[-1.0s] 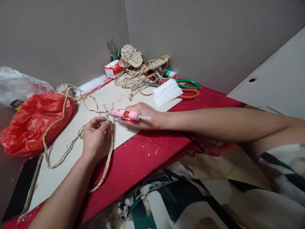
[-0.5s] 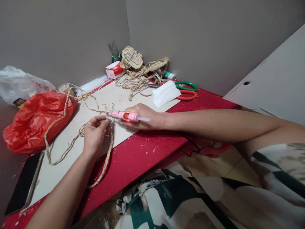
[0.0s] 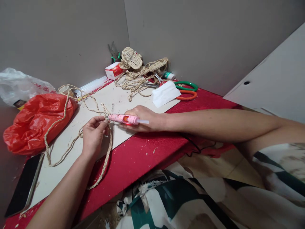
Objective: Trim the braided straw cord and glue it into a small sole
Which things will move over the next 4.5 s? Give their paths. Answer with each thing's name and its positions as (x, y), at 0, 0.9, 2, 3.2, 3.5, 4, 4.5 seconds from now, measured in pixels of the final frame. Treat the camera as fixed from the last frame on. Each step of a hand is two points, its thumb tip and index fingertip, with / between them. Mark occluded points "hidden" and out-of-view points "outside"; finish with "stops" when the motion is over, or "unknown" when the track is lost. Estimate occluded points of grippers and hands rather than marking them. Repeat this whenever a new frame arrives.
pink hot glue gun: (124, 119) (124, 115) (124, 120) (130, 107) stops
right hand: (121, 126)/(128, 125) (119, 123)/(127, 122) (121, 126)/(127, 124) (111, 108)/(115, 110) (104, 118)/(110, 117) (104, 119)/(114, 119) (103, 113)/(111, 113)

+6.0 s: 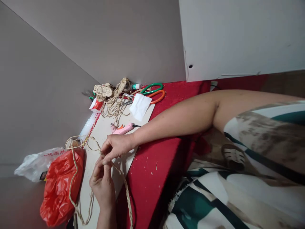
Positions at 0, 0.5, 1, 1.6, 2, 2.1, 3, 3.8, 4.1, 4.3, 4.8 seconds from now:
braided straw cord: (122, 175) (120, 171) (127, 174) (124, 178) (121, 180) (121, 179) (115, 183) (114, 184) (116, 185) (116, 185) (118, 186)
left hand: (108, 162)/(107, 159) (103, 160)/(100, 155) (94, 166)/(94, 167) (109, 160)/(112, 159) (111, 161)/(112, 160) (109, 161)/(112, 160) (108, 162)/(111, 160) (107, 163)/(110, 163) (106, 162)/(109, 161) (106, 162)/(108, 161) (104, 161)/(106, 160)
right hand: (103, 165)/(106, 162) (97, 151)/(104, 150) (106, 169)/(112, 166) (98, 156)/(108, 153) (98, 162)/(109, 155) (98, 159)/(107, 154) (99, 159)/(105, 156) (102, 162)/(108, 161) (99, 159)/(107, 158) (98, 156)/(108, 156) (108, 146)/(101, 151)

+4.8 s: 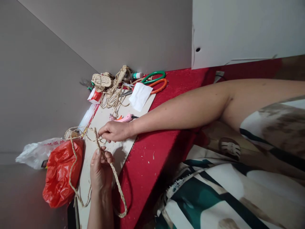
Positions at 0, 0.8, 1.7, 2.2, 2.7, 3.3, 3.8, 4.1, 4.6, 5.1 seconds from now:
braided straw cord: (115, 173) (116, 180) (117, 182) (116, 186) (113, 186) (115, 183) (119, 188) (119, 189) (119, 189) (119, 182)
left hand: (101, 150)/(103, 149) (104, 151)/(103, 148) (105, 153)/(102, 147) (105, 160)/(103, 155) (99, 161)/(98, 155) (98, 160)/(98, 156) (107, 158)/(106, 154) (108, 159)/(107, 156) (106, 160)/(106, 155) (102, 161)/(100, 156)
right hand: (105, 136)/(98, 141) (99, 121)/(101, 122) (95, 139)/(108, 141) (101, 153)/(114, 155) (99, 155)/(115, 154) (105, 158)/(119, 153) (109, 153)/(108, 153) (111, 153)/(112, 155) (109, 156)/(111, 156) (107, 152)/(109, 153)

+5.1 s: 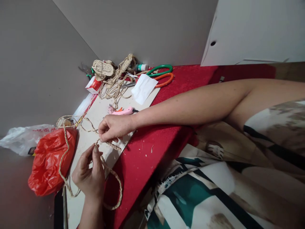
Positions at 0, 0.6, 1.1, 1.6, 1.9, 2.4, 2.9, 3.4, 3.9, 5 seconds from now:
braided straw cord: (113, 173) (118, 170) (113, 171) (112, 175) (112, 175) (115, 174) (112, 172) (117, 176) (119, 174) (116, 144)
left hand: (97, 151)/(94, 146) (105, 151)/(99, 143) (103, 151)/(97, 142) (103, 152)/(99, 143) (105, 151)/(100, 145) (105, 151)/(105, 149) (102, 147)/(105, 145) (110, 145)/(114, 148) (112, 146)/(117, 149) (116, 145)/(122, 149)
right hand: (103, 141)/(105, 143) (100, 140)/(103, 140) (95, 144)/(96, 140) (95, 147)/(95, 145) (96, 146)/(96, 144) (99, 147)/(98, 146) (96, 127)/(98, 130) (102, 128)/(100, 130) (98, 132)/(98, 131) (101, 124)/(110, 125)

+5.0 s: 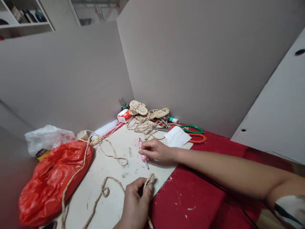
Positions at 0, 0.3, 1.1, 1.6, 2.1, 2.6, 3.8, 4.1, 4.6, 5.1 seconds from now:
braided straw cord: (149, 182) (148, 180) (146, 177) (145, 175) (149, 179) (147, 216) (146, 212) stops
right hand: (140, 153)/(145, 157) (139, 159)/(143, 160) (137, 162)/(140, 160) (138, 165)/(145, 164) (144, 167)/(149, 166) (165, 148)/(174, 152) (195, 143)/(206, 151) (196, 144)/(207, 151) (199, 144)/(208, 151) (200, 143)/(209, 150)

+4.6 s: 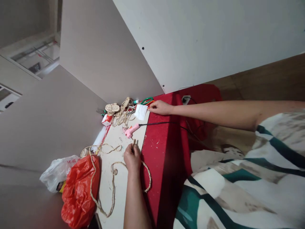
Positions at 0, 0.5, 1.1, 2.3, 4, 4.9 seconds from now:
braided straw cord: (145, 165) (145, 165) (143, 166) (144, 168) (136, 150) (138, 168)
left hand: (134, 146)/(137, 148) (135, 146)/(137, 147) (135, 147)/(134, 147) (136, 149)/(135, 148) (137, 152)/(138, 149) (127, 151)/(127, 155)
right hand: (148, 110)/(155, 111) (149, 109)/(155, 110) (149, 107)/(156, 108) (150, 107)/(156, 109) (153, 115)/(162, 115) (150, 112)/(157, 113)

